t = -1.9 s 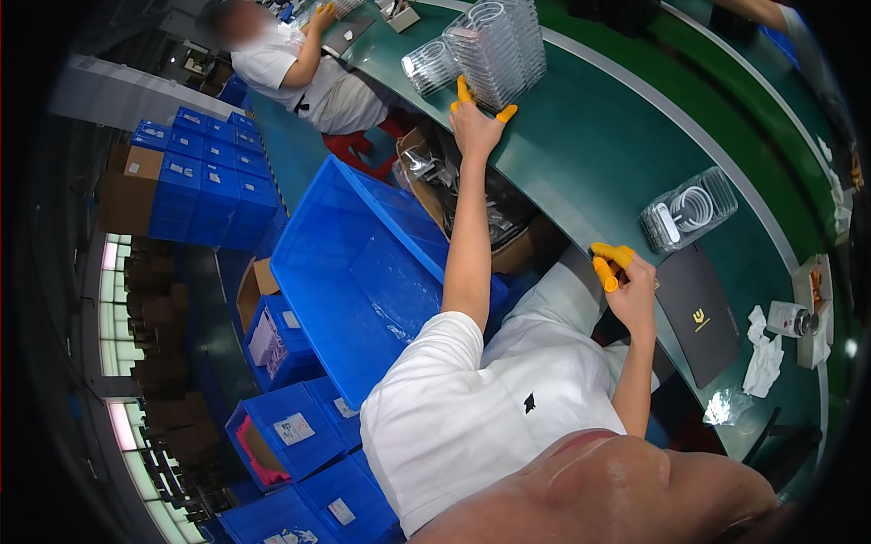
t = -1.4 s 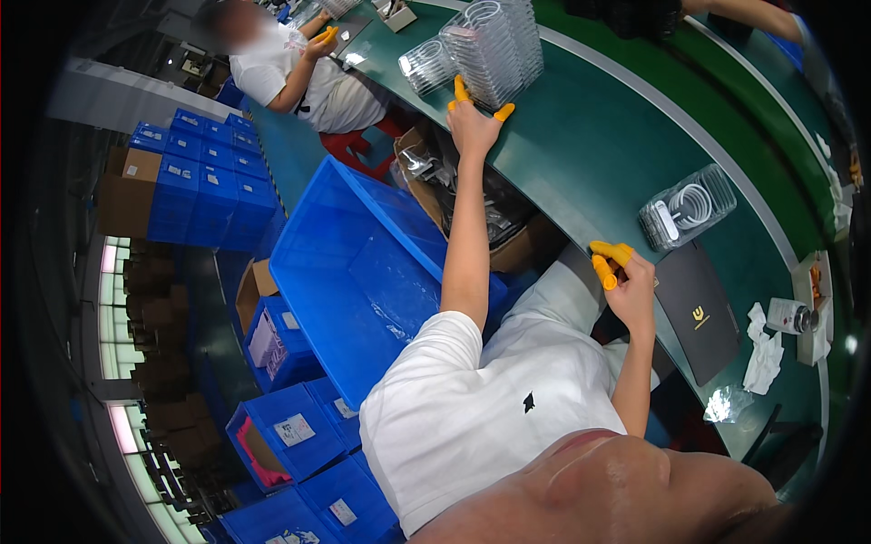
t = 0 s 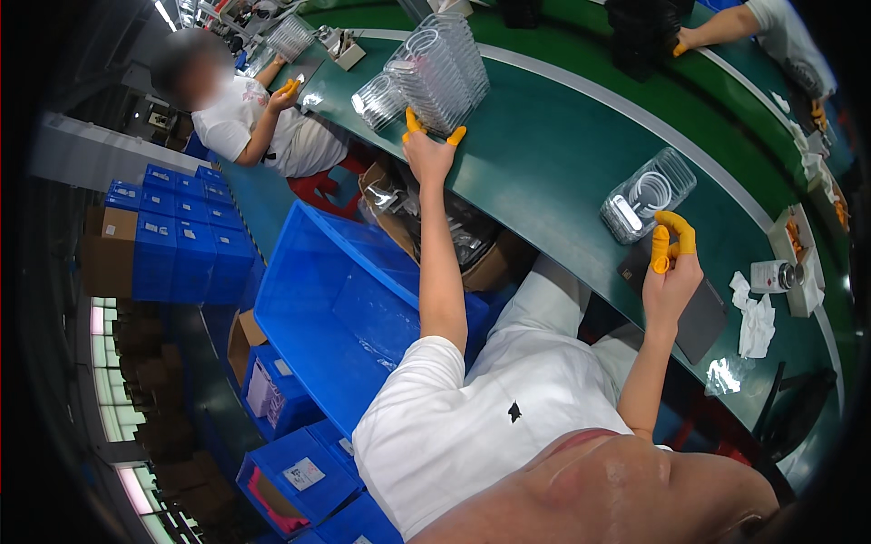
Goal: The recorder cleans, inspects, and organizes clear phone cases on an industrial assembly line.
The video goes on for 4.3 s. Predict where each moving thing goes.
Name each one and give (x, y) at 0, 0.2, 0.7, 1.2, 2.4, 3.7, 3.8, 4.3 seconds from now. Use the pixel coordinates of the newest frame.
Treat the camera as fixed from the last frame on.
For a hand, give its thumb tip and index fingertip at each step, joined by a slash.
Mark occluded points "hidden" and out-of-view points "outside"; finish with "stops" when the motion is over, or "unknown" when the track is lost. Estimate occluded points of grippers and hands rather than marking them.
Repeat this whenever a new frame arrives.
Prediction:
right hand: (657, 233)/(665, 218) (654, 233)/(661, 220) (673, 245)/(675, 233) (656, 247)/(664, 237) (660, 254)/(663, 239) (660, 247)/(665, 233) stops

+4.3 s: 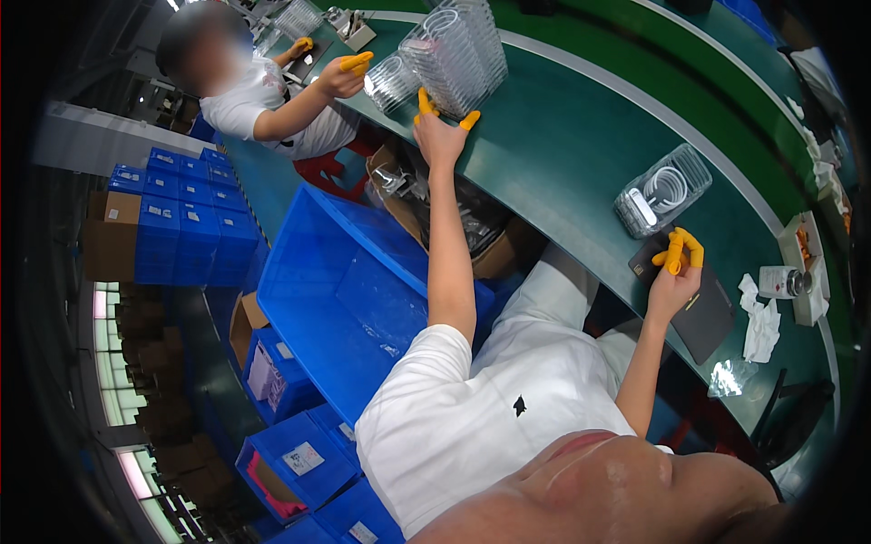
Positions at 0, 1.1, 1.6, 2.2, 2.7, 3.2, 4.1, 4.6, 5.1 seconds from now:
left hand: (477, 117)/(424, 92) (474, 115)/(427, 98) (476, 119)/(424, 96) (476, 117)/(428, 100) (476, 117)/(426, 98) (475, 116)/(436, 113) (476, 115)/(430, 102) stops
right hand: (673, 244)/(678, 231) (655, 240)/(675, 220) (651, 240)/(667, 220) (646, 238)/(662, 220) (644, 239)/(665, 217) (643, 238)/(664, 218) (646, 243)/(665, 216) stops

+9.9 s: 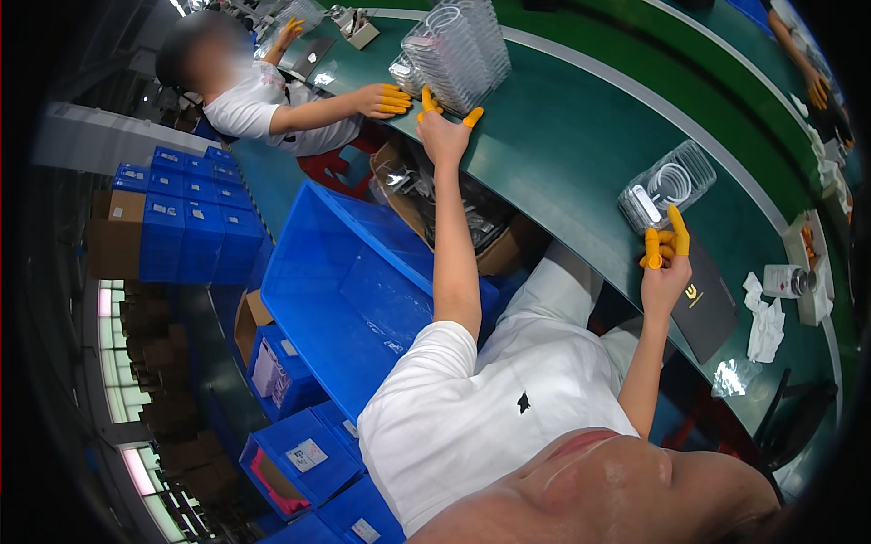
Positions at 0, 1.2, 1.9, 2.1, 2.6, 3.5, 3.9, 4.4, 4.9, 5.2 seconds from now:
short stack of clear phone cases: (667, 186) (667, 186) (667, 186) (667, 186) (667, 186) (667, 186) (667, 186) (665, 175) (626, 161) (612, 160)
left hand: (481, 114)/(426, 92) (478, 113)/(429, 99) (478, 114)/(426, 93) (475, 115)/(424, 94) (475, 114)/(423, 91) (478, 117)/(425, 94) (585, 141)/(575, 126) (653, 199)/(634, 166) (628, 207)/(594, 128) (623, 206)/(596, 137)
right hand: (650, 242)/(669, 214) (650, 241)/(670, 213) (649, 240)/(670, 212) (648, 239)/(667, 212) (648, 240)/(669, 212) (650, 237)/(668, 212) (686, 237)/(706, 222) (657, 221)/(680, 200) (618, 213)/(638, 170) (616, 219)/(630, 175)

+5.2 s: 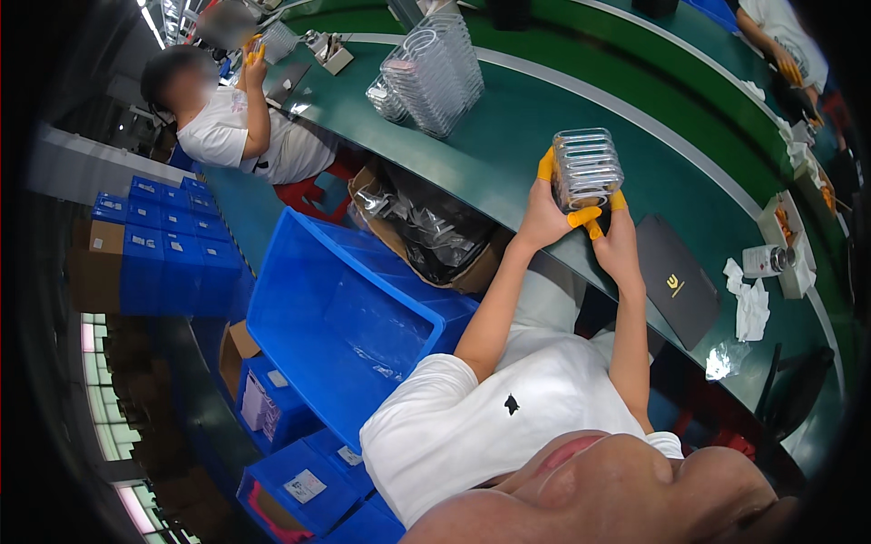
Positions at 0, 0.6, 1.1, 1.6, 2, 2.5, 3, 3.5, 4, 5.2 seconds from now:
short stack of clear phone cases: (587, 169) (580, 171) (580, 170) (528, 155) (556, 162) (584, 177) (579, 180) (577, 182) (583, 181) (594, 121)
left hand: (600, 212)/(570, 148) (596, 209)/(573, 169) (597, 210)/(571, 167) (537, 173)/(533, 158) (580, 203)/(559, 158) (597, 214)/(578, 169) (592, 217)/(565, 169) (591, 220)/(574, 181) (588, 215)/(563, 178) (408, 94)/(361, 110)
right hand: (594, 224)/(604, 182) (589, 220)/(603, 184) (591, 225)/(606, 186) (580, 221)/(599, 182) (578, 221)/(601, 180) (579, 226)/(598, 191) (577, 224)/(598, 186) (576, 228)/(596, 186) (580, 225)/(599, 187) (598, 209)/(619, 182)

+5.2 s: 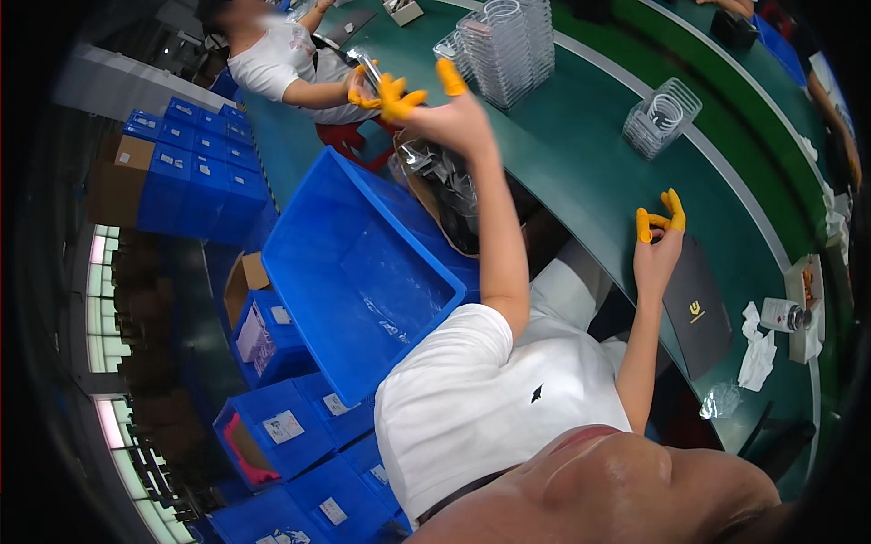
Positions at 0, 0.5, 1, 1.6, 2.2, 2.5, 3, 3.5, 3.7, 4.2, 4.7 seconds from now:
single clear phone case with white ring: (372, 73) (380, 91) (646, 264) (694, 284) (706, 284) (705, 283) (703, 284) (698, 260) (699, 252) (706, 276) (704, 281)
left hand: (489, 55)/(437, 59) (372, 104)/(355, 103) (642, 193)/(656, 208) (662, 308)/(670, 217) (658, 327)/(670, 228) (659, 327)/(666, 225) (658, 326)/(670, 225) (664, 307)/(662, 206) (664, 304)/(640, 195) (665, 324)/(648, 218) (663, 318)/(652, 223)
right hand: (643, 218)/(668, 197) (650, 222)/(672, 201) (699, 250)/(699, 230) (740, 305)/(744, 290) (755, 308)/(754, 288) (754, 308)/(752, 289) (739, 322)/(745, 309) (741, 310)/(738, 280) (726, 312)/(717, 269) (702, 310)/(704, 280) (692, 312)/(709, 285)

